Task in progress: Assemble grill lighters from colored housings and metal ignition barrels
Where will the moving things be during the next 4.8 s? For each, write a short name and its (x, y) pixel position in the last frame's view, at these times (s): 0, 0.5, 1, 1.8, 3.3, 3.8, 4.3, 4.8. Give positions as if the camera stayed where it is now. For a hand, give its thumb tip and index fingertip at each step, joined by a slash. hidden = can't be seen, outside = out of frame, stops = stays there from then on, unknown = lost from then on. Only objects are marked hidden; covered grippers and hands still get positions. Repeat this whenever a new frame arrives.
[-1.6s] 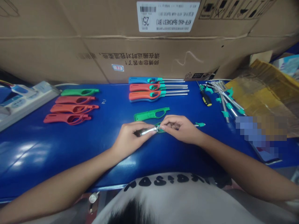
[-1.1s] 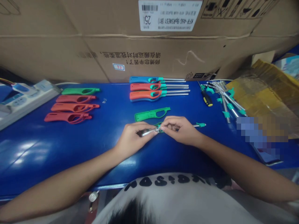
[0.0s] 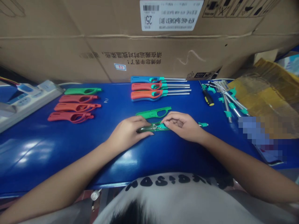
left hand: (153, 133)/(153, 127) (148, 131)/(151, 130) (147, 130)/(150, 129) (148, 130)/(151, 127) (146, 131)/(149, 129) (148, 130)/(148, 123) (151, 132)/(158, 128) (151, 134)/(161, 129)
right hand: (164, 124)/(162, 125) (169, 126)/(160, 121) (165, 139)/(154, 132) (165, 134)/(156, 126) (164, 138)/(154, 131) (165, 136)/(157, 129) (168, 128)/(162, 122) (168, 128)/(162, 124)

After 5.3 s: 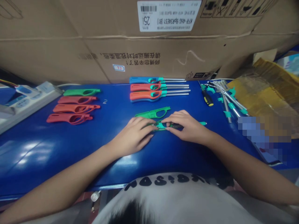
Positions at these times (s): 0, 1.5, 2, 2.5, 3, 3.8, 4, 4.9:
green lighter housing cover: (153, 113) (159, 113) (156, 120) (156, 125) stops
left hand: (152, 136)/(159, 130) (144, 122)/(150, 115) (145, 128)/(151, 118) (147, 132)/(150, 124) stops
right hand: (166, 127)/(162, 124) (174, 116)/(174, 116) (170, 119)/(166, 116) (165, 129)/(161, 122) stops

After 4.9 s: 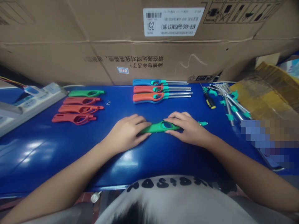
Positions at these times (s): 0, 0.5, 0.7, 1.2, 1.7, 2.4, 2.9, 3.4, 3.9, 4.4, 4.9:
green lighter housing cover: (158, 127) (158, 127) (158, 127) (158, 127) (158, 127) (158, 127) (156, 118) (150, 116) stops
left hand: (149, 133)/(151, 125) (149, 133)/(151, 125) (149, 133)/(151, 126) (149, 133)/(151, 126) (149, 133)/(151, 126) (149, 132)/(151, 125) (146, 125)/(147, 118) (142, 121)/(145, 113) (150, 132)/(150, 130) stops
right hand: (167, 131)/(162, 122) (166, 131)/(162, 122) (166, 131)/(162, 122) (166, 132)/(163, 123) (166, 131)/(162, 123) (166, 130)/(162, 122) (171, 121)/(167, 112) (167, 135)/(161, 132) (165, 136)/(158, 131) stops

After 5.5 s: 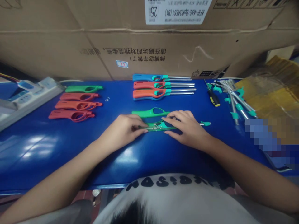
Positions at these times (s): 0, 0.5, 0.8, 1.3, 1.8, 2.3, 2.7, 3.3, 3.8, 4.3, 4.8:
left hand: (147, 131)/(151, 129) (151, 130)/(152, 128) (150, 132)/(153, 130) (153, 130)/(155, 127) (147, 132)/(151, 121) (150, 128)/(143, 128) (149, 129)/(143, 128) (154, 130)/(155, 125) (153, 128)/(154, 127) (153, 128)/(154, 126) (142, 118)/(146, 114)
right hand: (166, 130)/(162, 120) (167, 129)/(162, 120) (167, 129)/(162, 121) (167, 129)/(162, 120) (170, 127)/(165, 118) (169, 127)/(165, 118) (169, 127)/(166, 118) (169, 128)/(165, 118) (170, 125)/(164, 118) (174, 125)/(165, 119) (180, 124)/(171, 118)

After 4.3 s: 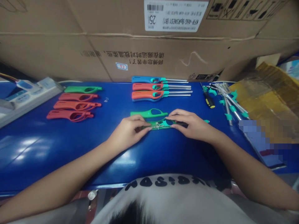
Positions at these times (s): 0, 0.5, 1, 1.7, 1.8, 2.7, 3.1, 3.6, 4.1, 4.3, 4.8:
green lighter housing cover: (149, 114) (149, 114) (148, 114) (160, 116) (162, 122) (159, 123) stops
left hand: (151, 129)/(152, 126) (141, 118)/(144, 115) (139, 119)/(142, 113) (147, 126)/(151, 114) (150, 131)/(157, 119) (149, 129)/(154, 123) stops
right hand: (172, 125)/(163, 120) (177, 124)/(169, 119) (176, 126)/(178, 126) (171, 125)/(168, 107) (170, 128)/(166, 114) (165, 127)/(162, 119) stops

